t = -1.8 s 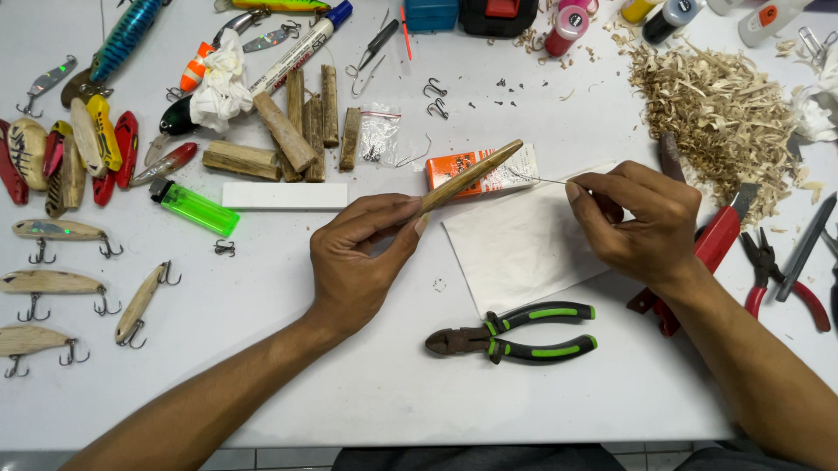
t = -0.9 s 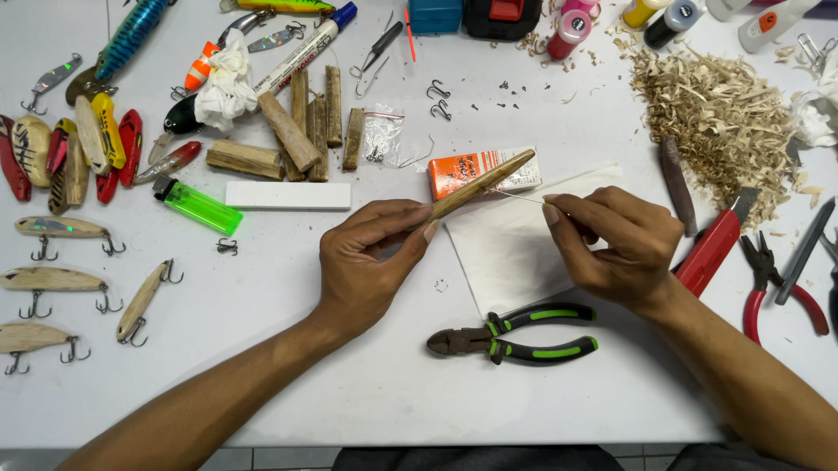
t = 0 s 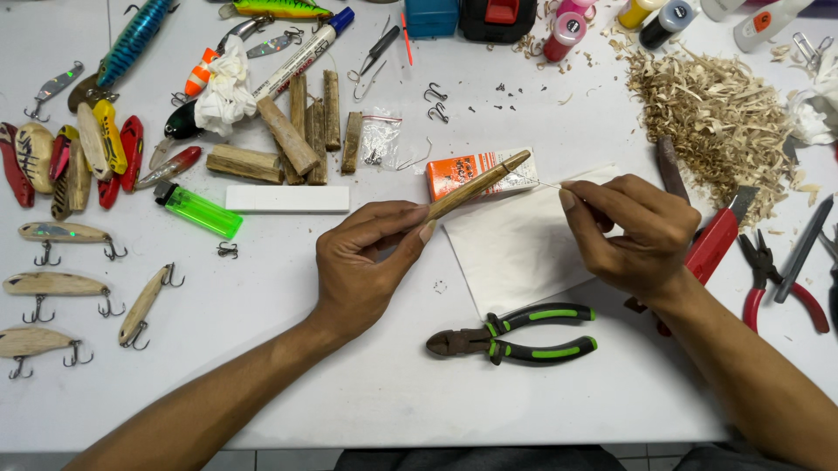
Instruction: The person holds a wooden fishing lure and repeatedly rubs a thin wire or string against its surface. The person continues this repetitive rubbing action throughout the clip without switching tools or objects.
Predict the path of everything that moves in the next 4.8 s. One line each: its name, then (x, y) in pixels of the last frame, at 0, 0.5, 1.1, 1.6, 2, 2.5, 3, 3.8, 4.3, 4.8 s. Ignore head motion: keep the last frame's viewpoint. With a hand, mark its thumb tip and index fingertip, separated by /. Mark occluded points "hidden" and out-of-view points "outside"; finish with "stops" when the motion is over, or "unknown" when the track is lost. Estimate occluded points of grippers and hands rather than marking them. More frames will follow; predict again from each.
thin bent metal wire: (537, 182) (520, 194) (522, 193) (575, 162) (546, 177) (538, 181) (551, 182) (520, 196) (512, 200) (508, 203)
right hand: (569, 186)/(570, 188) (554, 198)/(550, 199) (555, 197)/(557, 201) (614, 165)/(615, 171) (583, 179)/(582, 183) (574, 183)/(574, 187) (586, 187)/(588, 192) (556, 201)/(548, 203) (549, 206)/(543, 208) (542, 208)/(543, 210)

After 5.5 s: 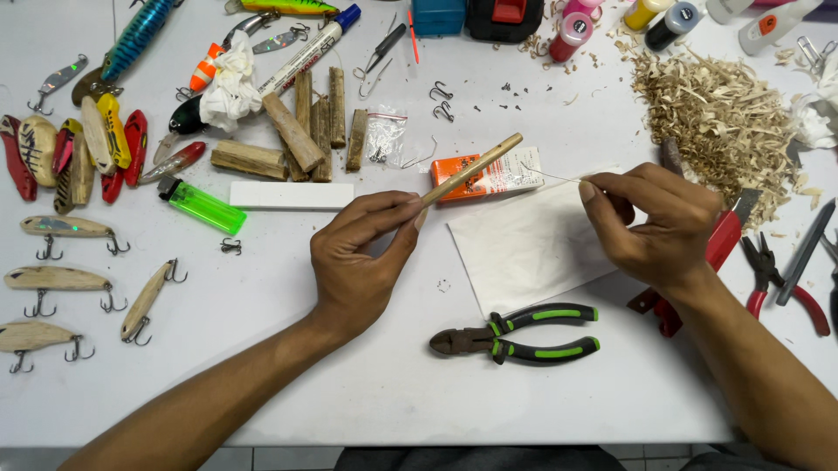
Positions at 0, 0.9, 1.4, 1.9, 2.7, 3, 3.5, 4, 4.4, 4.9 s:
long tapered wooden lure body: (467, 173) (473, 181) (481, 186) (482, 184) (480, 186) (476, 181) (466, 176) (472, 180) (481, 187) (483, 192)
thin bent metal wire: (553, 177) (565, 179) (533, 189) (542, 183) (543, 180) (564, 171) (541, 183) (546, 184) (530, 200) (516, 203)
left hand: (419, 219)/(418, 200) (421, 226)/(424, 214) (427, 230)/(429, 218) (424, 230)/(429, 218) (425, 229)/(430, 220) (422, 226)/(425, 212) (420, 223)/(419, 203) (422, 227)/(424, 213) (430, 232)/(432, 221) (434, 235)/(433, 220)
right hand: (588, 180)/(590, 184) (603, 184)/(604, 193) (565, 195)/(567, 200) (576, 188)/(576, 193) (576, 186)/(578, 189) (601, 176)/(602, 184) (575, 184)/(575, 190) (579, 185)/(581, 192) (567, 203)/(566, 205) (550, 207)/(550, 209)

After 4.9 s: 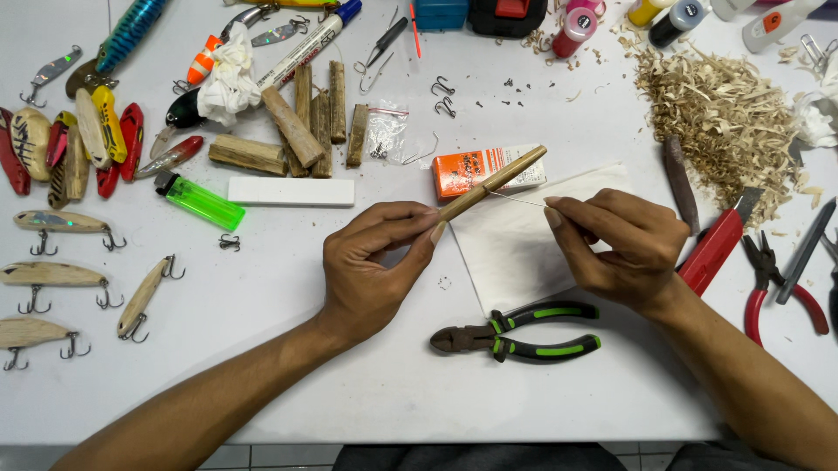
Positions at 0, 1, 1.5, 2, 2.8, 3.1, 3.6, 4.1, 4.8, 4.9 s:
long tapered wooden lure body: (486, 188) (488, 191) (486, 188) (481, 189) (488, 189) (477, 176) (460, 171) (446, 170) (442, 160) (439, 161)
thin bent metal wire: (519, 200) (520, 199) (525, 198) (569, 167) (599, 179) (590, 172) (597, 156) (599, 159) (612, 159) (612, 161)
left hand: (436, 232)/(435, 217) (437, 234)/(435, 216) (437, 232)/(432, 211) (433, 230)/(428, 209) (429, 233)/(433, 223) (419, 220)/(422, 209) (398, 192)/(391, 168) (384, 177)/(378, 157) (380, 146)/(378, 150) (378, 139)/(377, 152)
right hand: (553, 204)/(553, 206) (555, 204)/(555, 206) (559, 203)/(558, 204) (604, 175)/(605, 174) (635, 187)/(638, 190) (625, 180)/(626, 183) (620, 185)/(618, 188) (621, 192)/(621, 186) (636, 190)/(631, 185) (634, 191)/(632, 185)

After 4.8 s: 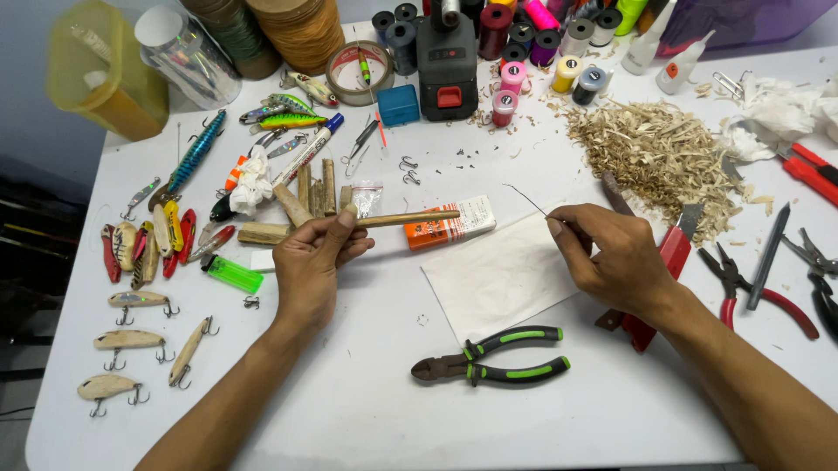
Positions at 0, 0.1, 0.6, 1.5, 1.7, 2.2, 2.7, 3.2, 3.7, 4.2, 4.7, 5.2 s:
long tapered wooden lure body: (401, 218) (397, 220) (407, 223) (410, 205) (406, 202) (387, 190) (358, 178) (349, 169) (364, 170) (375, 177) (385, 183) (399, 197)
thin bent metal wire: (529, 199) (529, 200) (526, 202) (521, 206) (521, 207) (519, 207) (514, 214) (515, 210) (516, 209) (513, 217) (514, 218) (513, 227)
left hand: (348, 215)/(352, 218) (345, 210)/(350, 219) (359, 211)/(362, 233) (378, 233)/(382, 236) (379, 235)/(383, 235) (375, 233)/(377, 225) (358, 226)/(356, 217) (349, 216)/(351, 207) (358, 220)/(363, 213) (358, 223)/(363, 215) (354, 221)/(362, 214) (361, 228)/(372, 220)
right hand: (554, 220)/(550, 216) (552, 221)/(550, 216) (552, 224)/(547, 221) (546, 223)/(546, 224) (547, 222)/(546, 224) (544, 223)/(544, 223) (539, 229)/(540, 228) (538, 225)/(538, 227) (537, 225)/(538, 228) (537, 229)/(537, 231) stops

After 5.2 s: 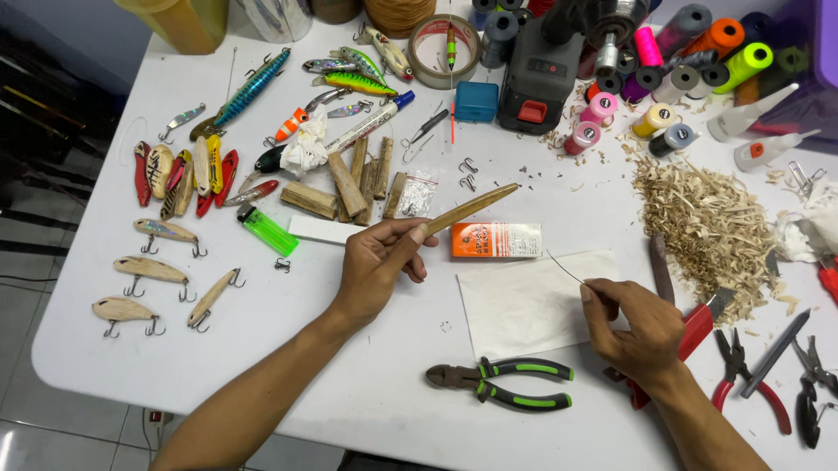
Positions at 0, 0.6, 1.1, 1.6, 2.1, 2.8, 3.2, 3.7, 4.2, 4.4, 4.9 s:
long tapered wooden lure body: (465, 211) (466, 223) (481, 228) (480, 226) (469, 219) (471, 220) (469, 219) (474, 222) (478, 222) (481, 225) (485, 232)
thin bent metal wire: (566, 270) (558, 276) (555, 272) (551, 253) stops
left hand: (420, 232)/(429, 223) (418, 229)/(430, 221) (437, 249)/(447, 236) (437, 248)/(446, 240) (426, 243)/(438, 239) (427, 243)/(435, 235) (428, 243)/(436, 236) (433, 249)/(441, 239) (436, 252)/(444, 241) (438, 253)/(447, 242) (447, 259)/(455, 250)
right hand: (587, 286)/(588, 286) (583, 291)/(583, 291) (578, 284)/(582, 284) (573, 271)/(578, 271) (565, 257)/(568, 255) (568, 261)/(573, 260) stops

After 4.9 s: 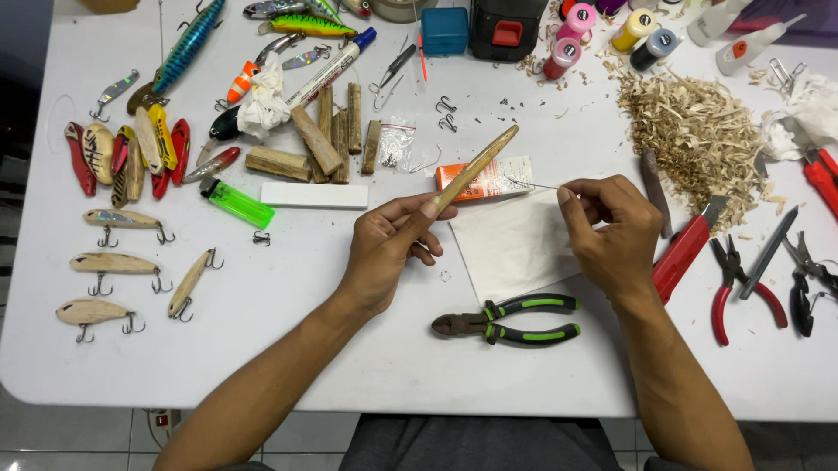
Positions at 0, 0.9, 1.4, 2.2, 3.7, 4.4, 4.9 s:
long tapered wooden lure body: (471, 170) (484, 186) (489, 191) (493, 197) (473, 177) (478, 182) (485, 192)
thin bent metal wire: (536, 184) (535, 191) (522, 208) (513, 210) (539, 187) (536, 190) (532, 199)
left hand: (435, 204)/(442, 196) (445, 216)/(450, 208) (449, 225)/(458, 213) (452, 225)/(458, 216) (435, 215)/(442, 202) (439, 220)/(445, 206) (445, 223)/(452, 212)
right hand: (563, 188)/(570, 187) (563, 194)/(568, 195) (553, 212)/(554, 218) (540, 212)/(544, 214) (569, 191)/(571, 194) (564, 193)/(566, 196) (560, 201)/(563, 204)

